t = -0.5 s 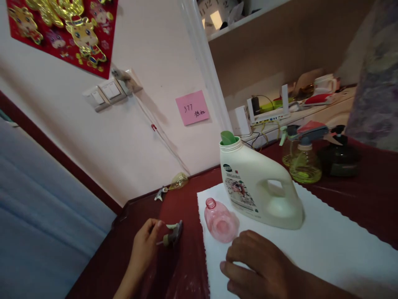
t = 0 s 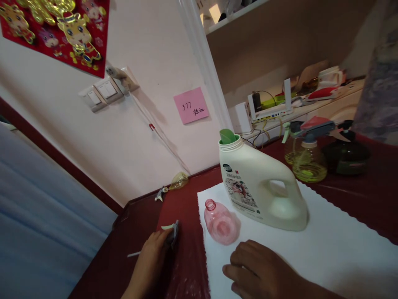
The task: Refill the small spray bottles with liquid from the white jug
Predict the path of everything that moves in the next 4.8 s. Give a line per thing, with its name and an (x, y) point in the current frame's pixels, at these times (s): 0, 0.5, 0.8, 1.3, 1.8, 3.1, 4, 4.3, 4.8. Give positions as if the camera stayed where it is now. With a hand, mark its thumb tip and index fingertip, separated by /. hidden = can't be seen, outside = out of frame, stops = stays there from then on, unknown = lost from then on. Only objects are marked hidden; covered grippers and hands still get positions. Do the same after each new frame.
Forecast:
pink spray bottle body: (221, 223) (221, 223) (221, 223) (221, 223) (219, 218) (214, 223) stops
gray spray head with green collar: (172, 233) (122, 183) (161, 159) (193, 178) (202, 194) (203, 209) (203, 209) stops
left hand: (167, 242)/(176, 228) (130, 191)/(112, 179) (162, 171)/(150, 158) (192, 187)/(180, 176) (205, 201)/(192, 190) (219, 214)/(204, 194) (219, 211)/(207, 198) stops
right hand: (233, 276)/(225, 274) (240, 268)/(225, 269) (239, 263)/(226, 263) (239, 249)/(226, 241) (215, 221)/(212, 202) (208, 198)/(199, 206) (208, 201)/(197, 208) (207, 198)/(200, 203) (207, 199)/(200, 204)

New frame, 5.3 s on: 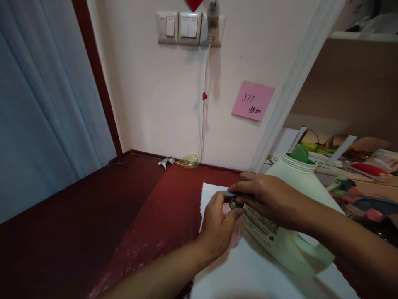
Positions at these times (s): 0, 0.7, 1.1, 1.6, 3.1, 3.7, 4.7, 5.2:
gray spray head with green collar: (234, 199) (233, 199) (233, 199) (234, 199) (234, 200) (234, 200) (233, 198) (241, 194)
left hand: (240, 207)/(239, 198) (242, 207)/(240, 202) (247, 211)/(236, 198) (248, 211)/(240, 197) (247, 208)/(236, 198) (249, 212)/(239, 196) (244, 208)/(241, 201) (242, 203)/(242, 203)
right hand: (240, 196)/(228, 198) (240, 197)/(228, 198) (241, 197)/(228, 197) (240, 197)/(229, 198) (241, 197)/(232, 199) (241, 197)/(229, 198) (238, 197)/(226, 195) (263, 229)/(258, 227)

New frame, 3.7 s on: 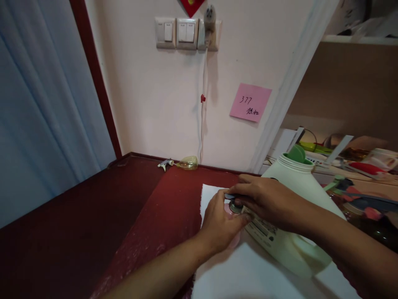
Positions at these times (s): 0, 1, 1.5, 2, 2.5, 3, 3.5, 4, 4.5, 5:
pink spray bottle body: (231, 229) (233, 231) (236, 228) (227, 221) (226, 229) (242, 238) (249, 244) stops
gray spray head with green collar: (233, 201) (232, 200) (240, 195) (233, 192) (233, 196) (245, 205) (247, 205) (244, 208) (244, 208) (241, 207)
left hand: (248, 213)/(238, 197) (244, 209)/(240, 202) (241, 204)/(241, 204) (206, 177)/(212, 180) (208, 178)/(211, 183) (235, 211)/(242, 204) (254, 225)/(245, 207) (258, 222)/(243, 206) (254, 218)/(243, 205) (250, 219)/(243, 208)
right hand: (240, 198)/(229, 199) (237, 198)/(226, 197) (262, 230)/(257, 228) (222, 245)/(236, 202) (221, 253)/(233, 207) (233, 252)/(242, 215) (294, 245)/(282, 246) (254, 214)/(241, 199) (253, 214)/(242, 202) (251, 213)/(242, 202)

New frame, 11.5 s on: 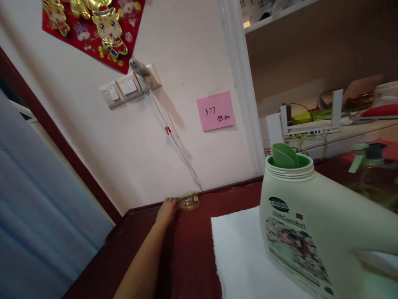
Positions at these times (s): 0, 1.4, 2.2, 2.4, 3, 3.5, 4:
yellow spray bottle body: (188, 201) outside outside outside outside outside outside
gray spray head with cream collar: hidden (196, 245) (234, 240) (226, 240) (219, 280) (118, 259) (172, 242)
left hand: (181, 207)/(179, 202) outside/(229, 286) outside outside outside/(226, 298) (116, 293)/(134, 273) (165, 266)/(170, 249)

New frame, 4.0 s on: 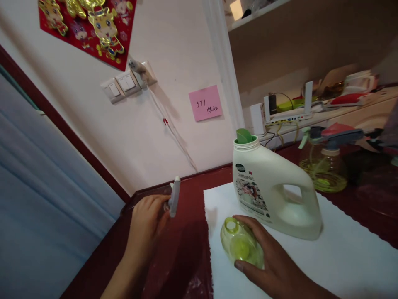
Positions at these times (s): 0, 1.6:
gray spray head with cream collar: (173, 198) (177, 219)
left hand: (170, 209)/(172, 202) (220, 238)/(216, 212)
right hand: (241, 261)/(236, 219) (286, 185)/(294, 170)

